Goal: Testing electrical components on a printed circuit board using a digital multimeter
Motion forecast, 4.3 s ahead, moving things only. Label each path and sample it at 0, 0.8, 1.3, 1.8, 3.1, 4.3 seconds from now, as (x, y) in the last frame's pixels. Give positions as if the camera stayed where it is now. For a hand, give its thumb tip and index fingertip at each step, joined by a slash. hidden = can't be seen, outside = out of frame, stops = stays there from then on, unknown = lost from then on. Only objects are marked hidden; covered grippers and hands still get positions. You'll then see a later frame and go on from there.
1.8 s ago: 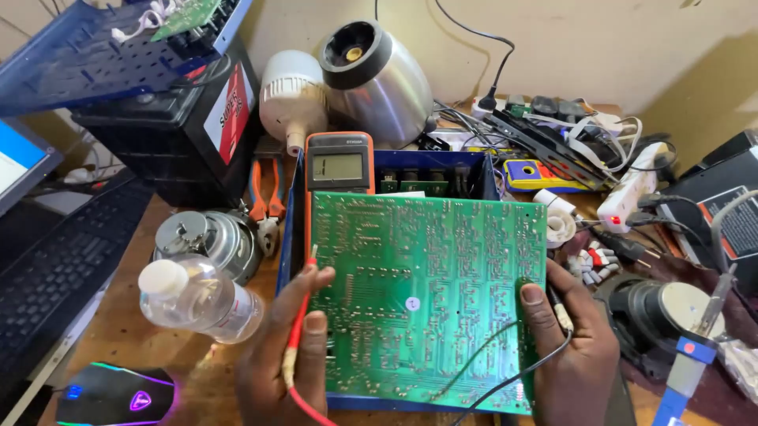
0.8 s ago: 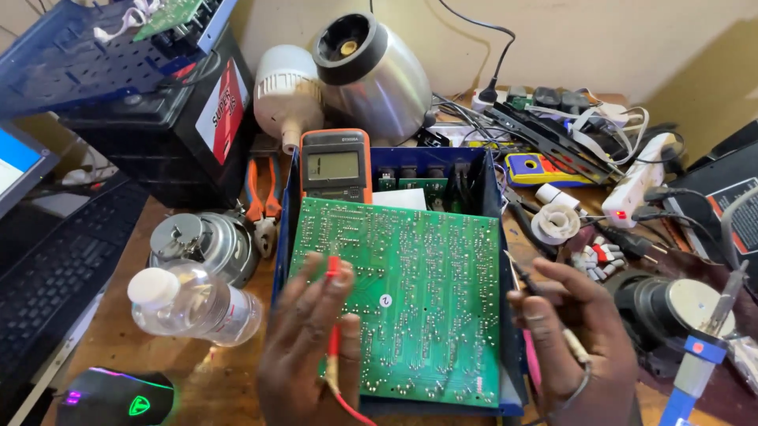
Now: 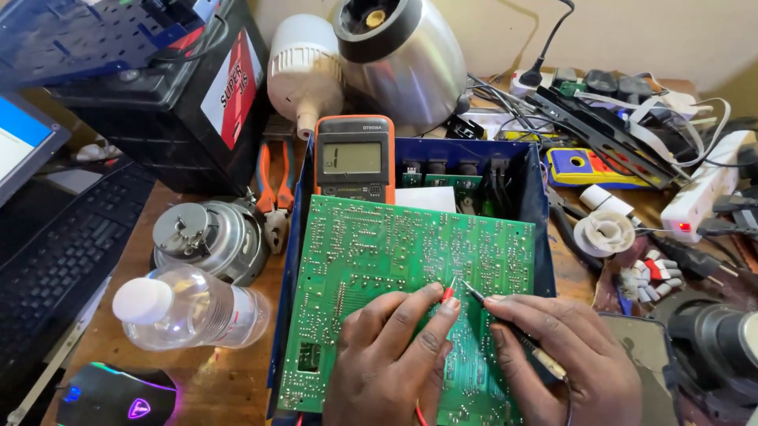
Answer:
black multimeter probe: (512, 328) (507, 317) (511, 312) (506, 301) (510, 296) (510, 297)
left hand: (449, 339)/(453, 302) (444, 321)/(455, 283) (439, 322)/(452, 287) stops
right hand: (496, 321)/(490, 303) (496, 318)/(492, 292) (500, 320)/(495, 288) (493, 302)/(490, 287) (500, 302)/(494, 287) (500, 299)/(495, 285)

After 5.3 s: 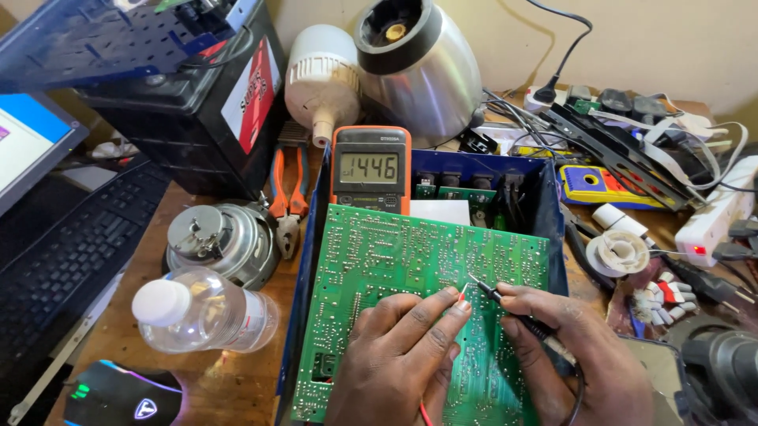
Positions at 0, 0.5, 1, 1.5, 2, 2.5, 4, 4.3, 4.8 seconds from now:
black multimeter probe: (521, 317) (502, 318) (503, 316) (509, 313) (516, 307) stops
right hand: (510, 320)/(503, 303) (497, 327)/(490, 296) (499, 326)/(489, 295) (504, 322)/(498, 290) (510, 320)/(501, 282) stops

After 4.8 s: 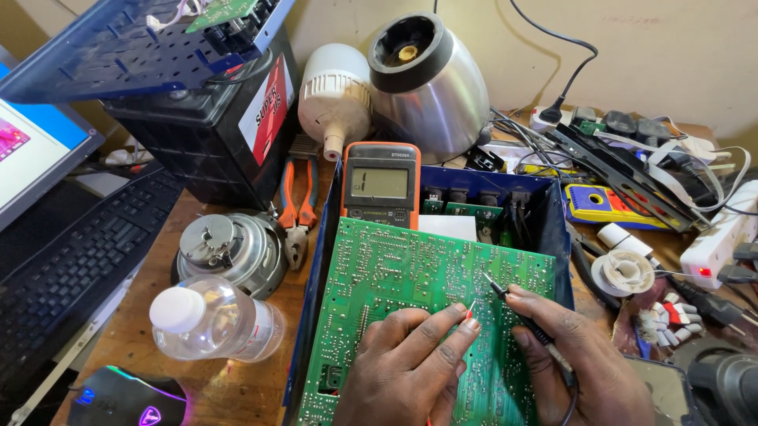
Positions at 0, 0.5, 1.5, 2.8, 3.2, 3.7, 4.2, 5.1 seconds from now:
black multimeter probe: (525, 318) (524, 320) (527, 319) (526, 321) (522, 323) (520, 324) (507, 316) (500, 311)
right hand: (523, 336)/(513, 299) (522, 340)/(512, 301) (525, 334)/(514, 295) (526, 335)/(513, 298) (517, 334)/(511, 298) (515, 336)/(506, 302) (508, 340)/(493, 291) (496, 333)/(486, 280)

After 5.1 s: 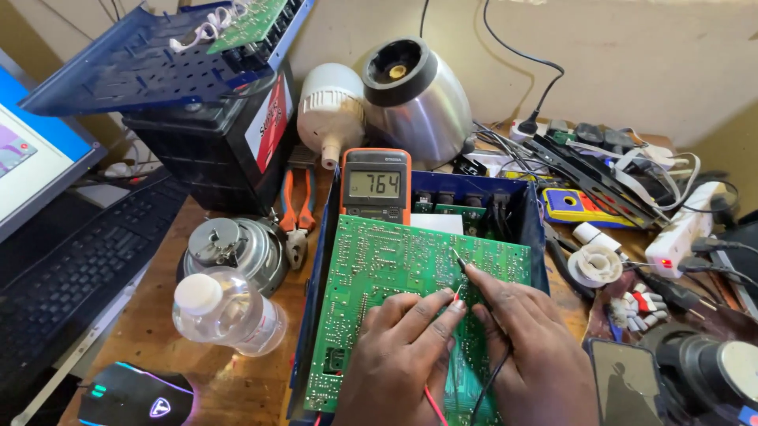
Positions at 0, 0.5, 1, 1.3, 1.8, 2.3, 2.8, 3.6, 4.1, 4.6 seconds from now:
black multimeter probe: (482, 292) (481, 291) (491, 297) (510, 294) (504, 290) (529, 296) (531, 288) (547, 292) (522, 281) (520, 282)
right hand: (479, 312)/(469, 266) (480, 311)/(470, 266) (489, 317)/(480, 271) (505, 306)/(504, 270) (503, 306)/(497, 268) (524, 306)/(520, 271) (527, 306)/(528, 279) (535, 305)/(531, 284) (500, 318)/(507, 263) (500, 315)/(508, 266)

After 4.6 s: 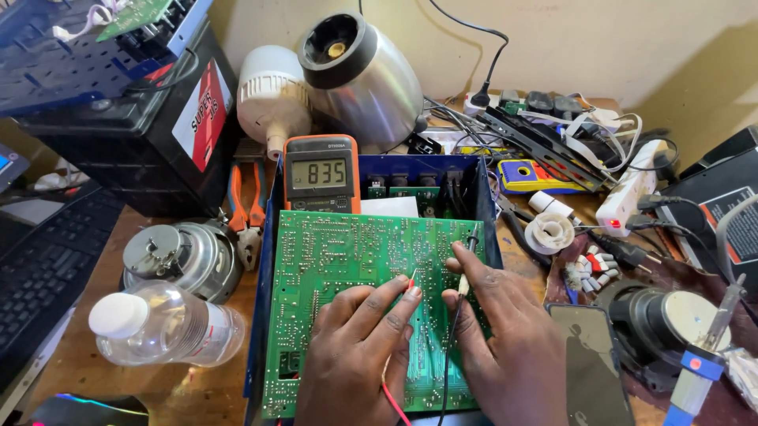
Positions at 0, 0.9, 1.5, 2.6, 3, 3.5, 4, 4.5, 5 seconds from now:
black multimeter probe: (468, 260) (465, 267) (462, 269) (459, 272) (456, 277) (451, 279) (467, 279) (470, 294) (467, 300)
right hand: (451, 296)/(455, 245) (446, 299)/(449, 257) (442, 303)/(448, 258) (443, 307)/(441, 269) (441, 312)/(438, 275) (445, 314)/(434, 276) (487, 297)/(462, 275) (485, 297)/(461, 290) (464, 302)/(449, 285)

